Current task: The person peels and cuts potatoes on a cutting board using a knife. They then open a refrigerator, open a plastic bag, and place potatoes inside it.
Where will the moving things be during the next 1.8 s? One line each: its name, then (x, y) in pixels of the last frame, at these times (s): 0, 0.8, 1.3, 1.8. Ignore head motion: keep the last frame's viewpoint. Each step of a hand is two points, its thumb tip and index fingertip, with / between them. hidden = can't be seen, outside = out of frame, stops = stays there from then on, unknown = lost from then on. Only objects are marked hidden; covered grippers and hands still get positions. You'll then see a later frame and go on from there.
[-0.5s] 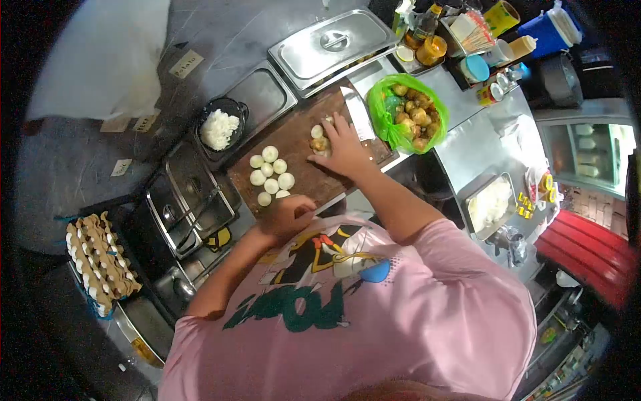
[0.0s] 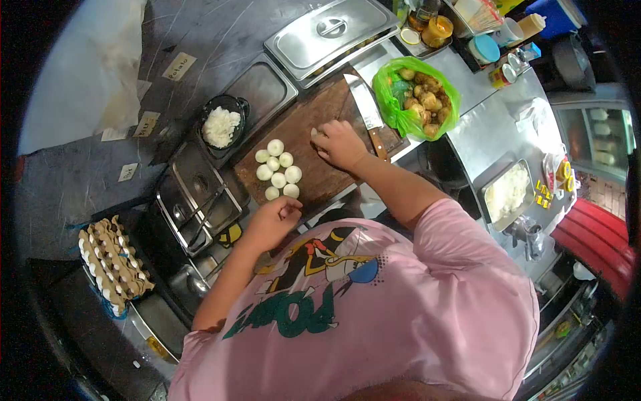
bunch of vegetable peel scraps: (317, 137) outside hidden hidden
right hand: (321, 150)/(315, 136) outside unknown

